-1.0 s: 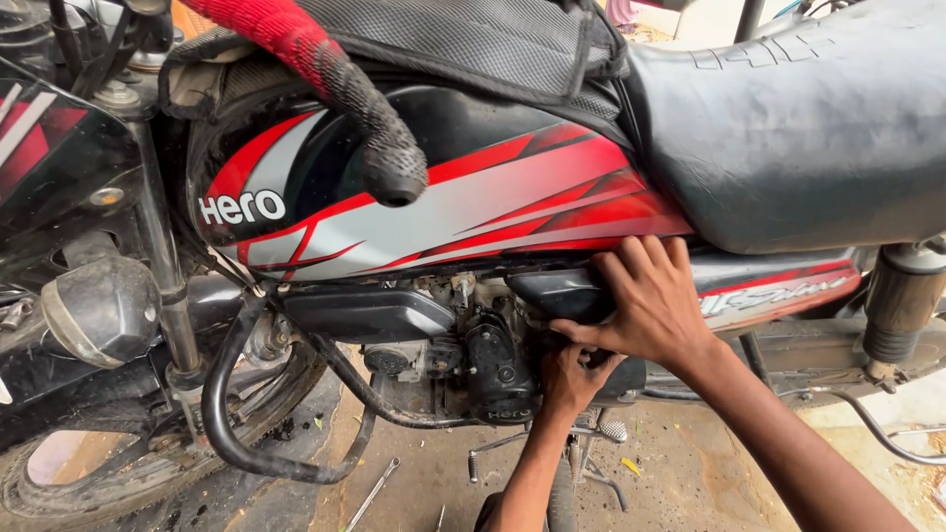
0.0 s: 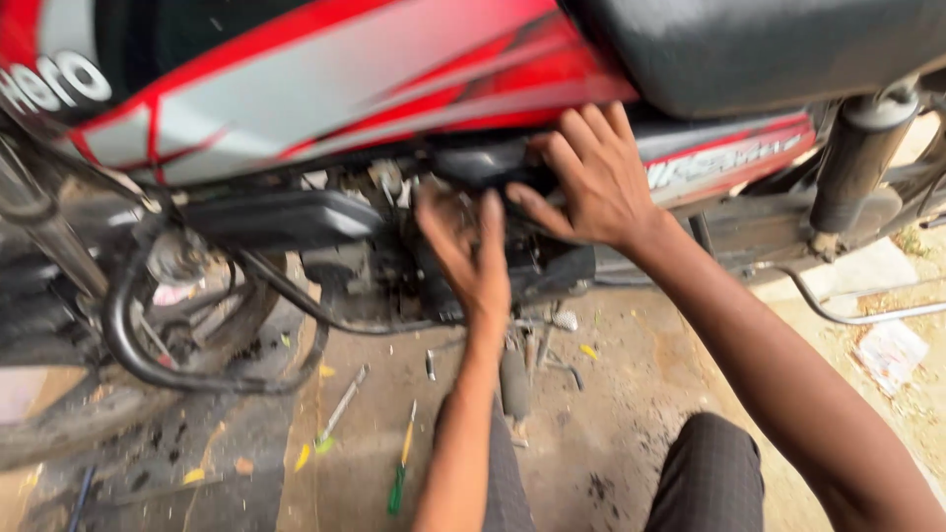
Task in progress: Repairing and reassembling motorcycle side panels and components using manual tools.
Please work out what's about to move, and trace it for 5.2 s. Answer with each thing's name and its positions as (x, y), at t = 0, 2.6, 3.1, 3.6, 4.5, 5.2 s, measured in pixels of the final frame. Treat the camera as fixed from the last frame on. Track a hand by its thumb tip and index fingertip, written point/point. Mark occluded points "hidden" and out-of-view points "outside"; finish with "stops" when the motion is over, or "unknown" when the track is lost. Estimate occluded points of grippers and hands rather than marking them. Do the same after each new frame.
black, red and silver HF Deluxe side panel: (650, 166) (610, 188) (583, 177) (617, 159) (592, 194) (605, 193)
left hand: (494, 206)/(441, 178) (546, 223)/(444, 183) (559, 212)/(478, 183) (572, 217)/(519, 184) (574, 210)/(561, 197) (576, 207)/(564, 196)

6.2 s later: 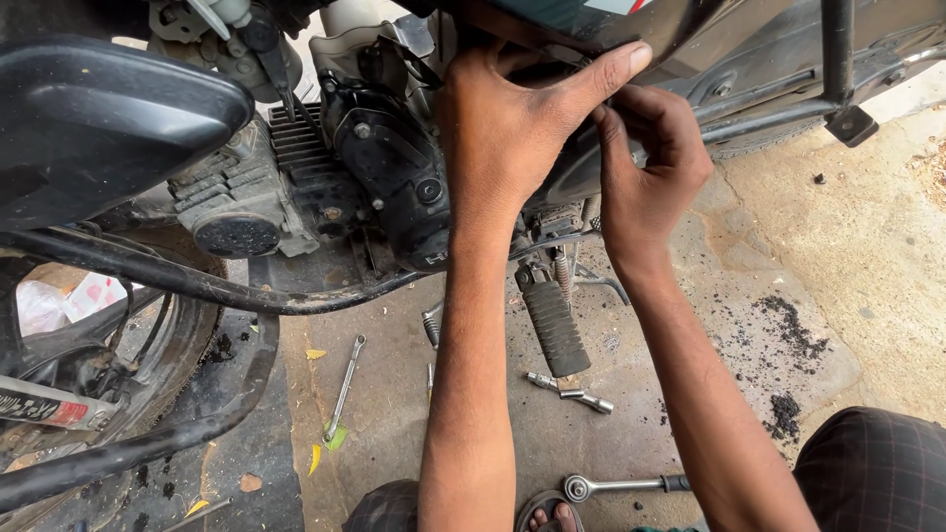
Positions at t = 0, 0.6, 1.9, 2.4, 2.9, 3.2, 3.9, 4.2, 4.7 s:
black, red and silver HF Deluxe side panel: (665, 15) (657, 28) (648, 27) (650, 22) (654, 11) (654, 7) (656, 3) (655, 15) (677, 74)
left hand: (633, 62)/(588, 51) (630, 72)/(573, 55) (623, 73)/(572, 49) (627, 69)/(569, 46) (626, 66)/(570, 43) (629, 65)/(574, 44) (628, 65)/(572, 41) (633, 66)/(574, 40) (627, 76)/(577, 68)
right hand: (599, 107)/(614, 95) (596, 109)/(602, 107) (597, 103)/(603, 109) (590, 94)/(601, 120) (590, 97)/(604, 118) (580, 95)/(607, 114) (577, 93)/(597, 112) (571, 103)/(595, 115) (581, 102)/(589, 138)

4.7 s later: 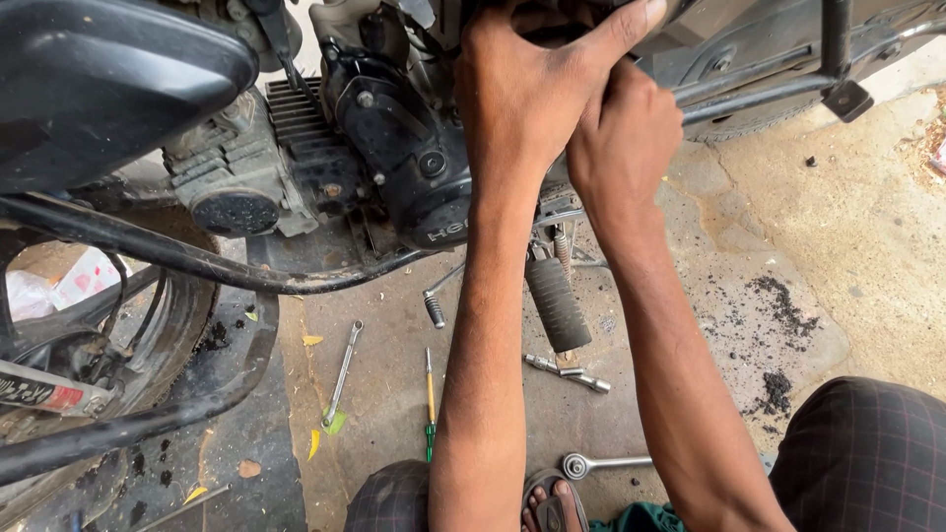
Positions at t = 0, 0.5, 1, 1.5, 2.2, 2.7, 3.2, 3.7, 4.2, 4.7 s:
black, red and silver HF Deluxe side panel: (695, 10) outside outside outside outside outside outside outside outside outside
steel socket extension bar: (568, 372) (568, 372) (568, 372) (568, 372) (568, 372) (628, 364) (739, 66) (619, 20) outside outside
left hand: (644, 12)/(589, 10) (635, 35)/(582, 30) (638, 41)/(585, 28) (665, 13)/outside (652, 16)/(606, 3) outside outside outside/(598, 13) outside outside
right hand: (588, 53)/(594, 94) (579, 30)/(596, 53) (576, 42)/(591, 61) (609, 58)/(580, 68) (759, 279)/(723, 286) (630, 374)/(650, 380) (692, 167)/(691, 140) (603, 130)/(603, 121) (596, 158)/(623, 133) (575, 184)/(614, 148)

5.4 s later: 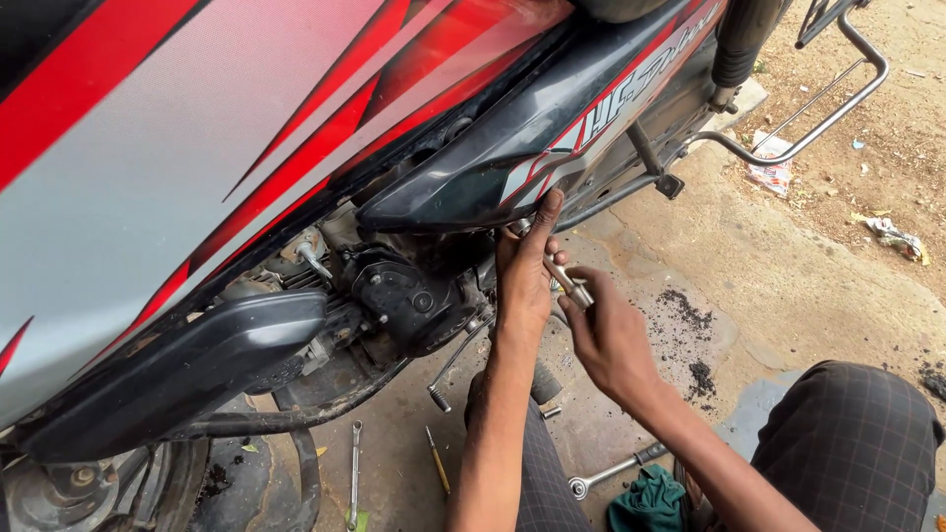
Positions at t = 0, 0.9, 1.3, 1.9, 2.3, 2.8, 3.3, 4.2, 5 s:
steel socket extension bar: (554, 266) (573, 270) (573, 265) (551, 263) (557, 262) (558, 261) (566, 258) (545, 255) (541, 250)
left hand: (555, 201)/(537, 191) (563, 205)/(547, 199) (562, 204)/(542, 199) (553, 200)/(540, 195) (557, 202)/(548, 198) (556, 201)/(541, 198) (558, 202)/(539, 195) (554, 202)/(544, 195) (524, 234)/(549, 222)
right hand: (565, 302)/(575, 274) (580, 287)/(571, 293) (568, 299)/(576, 266) (580, 281)/(562, 284) (571, 282)/(567, 266) (572, 278)/(561, 267) (571, 278)/(558, 268) (565, 276)/(562, 260) (541, 261)/(542, 241)

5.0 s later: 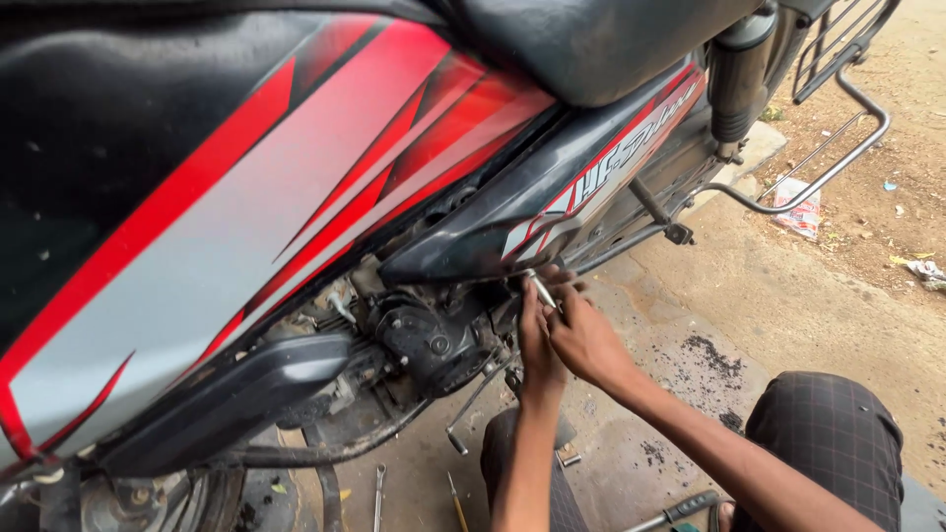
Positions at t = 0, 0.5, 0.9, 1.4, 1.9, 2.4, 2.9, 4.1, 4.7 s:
steel socket extension bar: (545, 297) (547, 299) (553, 295) (563, 354) (571, 369) (591, 368) (599, 369) (593, 444) (611, 445)
ratchet wrench with black grip: (661, 519) (661, 519) (661, 519) (636, 475) (655, 456) (669, 422) (654, 461) (642, 495) (685, 484)
left hand: (532, 280)/(557, 269) (532, 279)/(558, 277) (539, 275)/(556, 282) (565, 324)/(579, 349) (576, 340)/(586, 365) (590, 345)/(594, 356) (598, 347)/(600, 355) (558, 398)/(578, 448) (575, 393)/(594, 446)
right hand: (550, 307)/(552, 286) (548, 298)/(553, 290) (560, 297)/(570, 284) (615, 467)/(604, 452) (609, 458)/(616, 458) (683, 387)/(649, 402) (619, 432)/(621, 442) (686, 500)/(690, 480) (680, 514)/(702, 457)

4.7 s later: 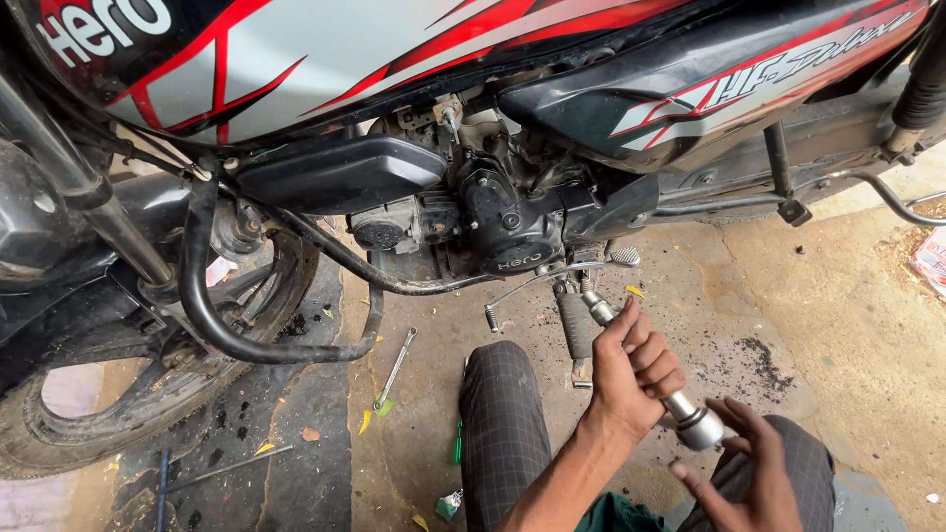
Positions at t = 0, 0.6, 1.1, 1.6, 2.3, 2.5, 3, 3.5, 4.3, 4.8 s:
black, red and silver HF Deluxe side panel: (709, 86) (709, 86) (709, 86) (709, 86) (709, 86) (709, 86) (709, 86) (709, 86) (664, 105) (667, 111)
steel socket extension bar: (640, 358) (648, 329) (622, 233) (621, 231) (627, 233) (626, 226) (626, 229) (625, 232) (608, 235) (623, 242)
ratchet wrench with black grip: (695, 430) (672, 426) (733, 280) (687, 283) (696, 295) (645, 282) (752, 242) (744, 252) (741, 254) (754, 262)
left hand: (624, 304)/(624, 355) (658, 295)/(662, 316) (624, 198)/(630, 210) (619, 191)/(623, 201) (626, 189)/(623, 209) (624, 187)/(623, 204) (610, 185)/(630, 198) (604, 184)/(624, 197) (584, 139)/(533, 130) (582, 135)/(558, 130)
right hand: (680, 454)/(721, 414) (647, 402)/(650, 400) (619, 300)/(645, 267) (616, 292)/(632, 273) (607, 293)/(633, 267) (613, 291)/(631, 279) (638, 282)/(653, 270) (624, 290)/(641, 276) (626, 299)/(640, 279) (644, 301)/(653, 280)

